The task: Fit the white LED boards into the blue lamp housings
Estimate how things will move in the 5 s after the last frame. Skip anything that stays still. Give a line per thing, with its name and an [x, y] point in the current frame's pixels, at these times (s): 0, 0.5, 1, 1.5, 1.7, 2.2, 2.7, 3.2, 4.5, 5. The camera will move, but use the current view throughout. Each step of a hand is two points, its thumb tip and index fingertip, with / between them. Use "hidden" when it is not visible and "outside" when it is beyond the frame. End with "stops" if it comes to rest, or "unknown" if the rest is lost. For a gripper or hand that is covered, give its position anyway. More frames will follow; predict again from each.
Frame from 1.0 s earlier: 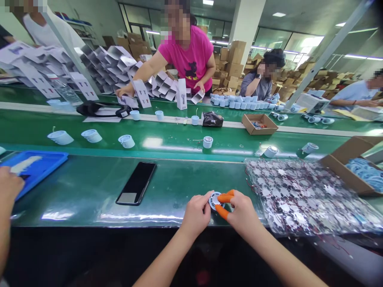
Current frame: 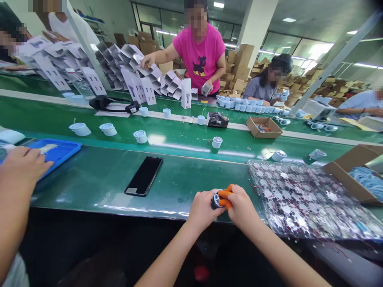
blue lamp housing: [217, 200] [223, 197] [236, 208] [234, 212] [228, 181] [199, 140] [217, 144] stops
blue lamp housing: [141, 136] [141, 136] [141, 136] [141, 136] [141, 136] [141, 136] [177, 137] [205, 190] [212, 197] [212, 197]
white LED board: [218, 199] [224, 195] [234, 213] [241, 203] [232, 177] [199, 136] [217, 141] stops
white LED board: hidden hidden hidden hidden [264, 192] [251, 196] [238, 201] [242, 206] [237, 206] [223, 207]
left hand: [224, 209]/[222, 196] [221, 204]/[220, 191] [230, 214]/[231, 196] [235, 219]/[230, 199] [227, 187]/[223, 173] [194, 139]/[187, 136] [172, 145]/[171, 136] [196, 189]/[194, 180] [237, 213]/[234, 209] [203, 200]/[207, 199]
right hand: [225, 198]/[218, 197] [220, 198]/[218, 197] [264, 192]/[263, 189] [267, 192]/[269, 195] [265, 197]/[267, 195] [277, 204]/[275, 205] [246, 202]/[242, 197] [241, 209]/[246, 198] [246, 216]/[242, 198] [229, 218]/[224, 210]

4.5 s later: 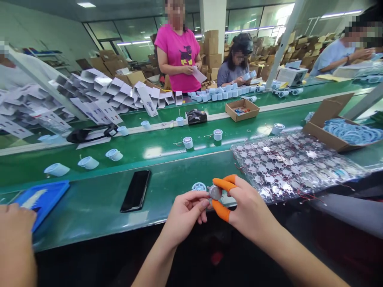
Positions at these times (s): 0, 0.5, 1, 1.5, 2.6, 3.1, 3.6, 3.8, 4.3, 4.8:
blue lamp housing: [199, 190] [199, 190] [194, 192] [196, 192] [197, 191] [196, 190] [180, 139] [178, 142] [192, 143] [192, 143]
blue lamp housing: [114, 155] [114, 155] [114, 155] [114, 155] [114, 155] [114, 155] [114, 155] [114, 155] [131, 145] [189, 189]
white LED board: [215, 192] [199, 201] [182, 191] [186, 193] [190, 190] [194, 187] [178, 136] [176, 139] [192, 140] [192, 140]
white LED board: hidden hidden hidden hidden hidden hidden hidden hidden [263, 162] [226, 187]
left hand: [210, 200]/[212, 196] [187, 196]/[191, 195] [185, 197]/[189, 195] [191, 192]/[195, 186] [193, 194]/[199, 186] [201, 198]/[193, 182] [190, 145]/[185, 141] [183, 145]/[179, 140] [145, 149]/[139, 144] [186, 198]/[195, 180]
right hand: [218, 199]/[213, 185] [211, 205]/[207, 199] [195, 200]/[192, 194] [201, 194]/[197, 193] [197, 195]/[196, 192] [262, 165]/[256, 162] [263, 171]/[253, 167] [262, 170]/[256, 171] [268, 167]/[264, 167] [232, 188]/[226, 184]

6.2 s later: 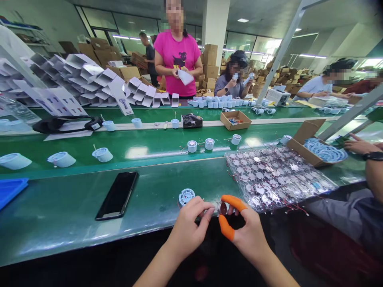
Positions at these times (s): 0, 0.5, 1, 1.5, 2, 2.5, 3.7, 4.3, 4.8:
blue lamp housing: [187, 198] [187, 198] [185, 200] [185, 199] [184, 199] [184, 198] [192, 212] [166, 147] [175, 146]
blue lamp housing: [103, 155] [103, 155] [103, 155] [103, 155] [103, 155] [103, 155] [103, 155] [103, 155] [131, 149]
white LED board: [223, 208] [196, 216] [175, 206] [172, 197] [173, 196] [178, 196] [193, 204] [164, 144] [175, 142]
left hand: [212, 211]/[216, 210] [198, 213]/[202, 215] [178, 194]/[183, 191] [181, 200]/[190, 192] [181, 201]/[189, 193] [181, 200]/[189, 193] [201, 214]/[194, 200] [177, 152]/[173, 144] [138, 152]/[133, 145]
right hand: [224, 216]/[223, 200] [202, 229]/[202, 211] [196, 204]/[192, 200] [190, 205]/[187, 198] [189, 204]/[187, 202] [193, 198]/[188, 199] [256, 190]/[256, 184] unknown

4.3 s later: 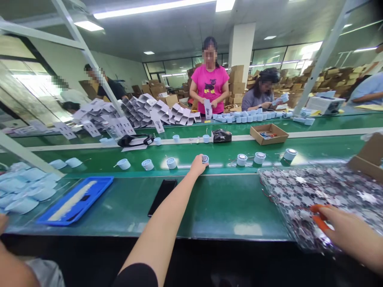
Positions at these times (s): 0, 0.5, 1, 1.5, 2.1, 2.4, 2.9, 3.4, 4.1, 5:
blue lamp housing: [205, 159] [214, 159] stops
blue lamp housing: [172, 163] [175, 160] [211, 208] [215, 212] [228, 214] [227, 215] [227, 215] [227, 215] [233, 209] [234, 210]
white LED board: [205, 157] [214, 156] stops
white LED board: hidden [316, 183] [250, 208] [249, 210] [232, 209] [231, 209] [232, 204] [230, 210] [233, 205] [235, 207]
left hand: [209, 164]/[205, 157] [178, 162]/[175, 156] [206, 215]/[203, 220] [208, 213]/[208, 214] [217, 213]/[223, 208] [212, 218]/[216, 222] [228, 211]/[229, 206] [220, 206]/[223, 209] [223, 212]/[231, 205] unknown

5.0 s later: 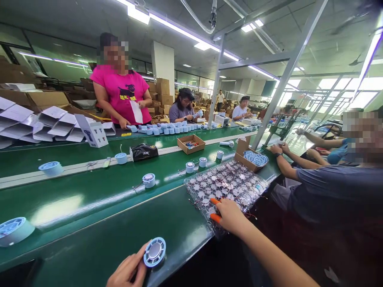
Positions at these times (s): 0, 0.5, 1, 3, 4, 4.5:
blue lamp housing: [155, 253] [156, 253] [149, 264] [95, 200] stops
blue lamp housing: [13, 231] [13, 231] [13, 231] [125, 250] [146, 257] [146, 256]
white LED board: [148, 254] [154, 252] [144, 265] [92, 197] stops
white LED board: hidden [226, 195] [187, 220] [181, 220] [154, 249] [152, 247]
right hand: [215, 214]/[217, 208] [226, 200]/[223, 195] [187, 226]/[189, 214] [179, 232]/[187, 227] [159, 255]/[156, 243] [159, 252]/[158, 244]

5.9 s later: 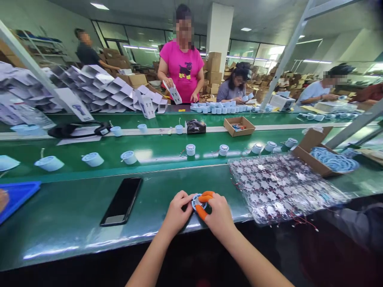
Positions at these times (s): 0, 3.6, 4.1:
blue lamp housing: [198, 203] [184, 152] [184, 152]
white LED board: [200, 201] [184, 149] [184, 149]
white LED board: hidden [286, 169] [208, 199]
left hand: [193, 201]/[199, 196] [186, 178]/[184, 178] [197, 201]/[204, 199]
right hand: [199, 206]/[197, 201] [283, 172]/[286, 167] [208, 209]/[211, 193]

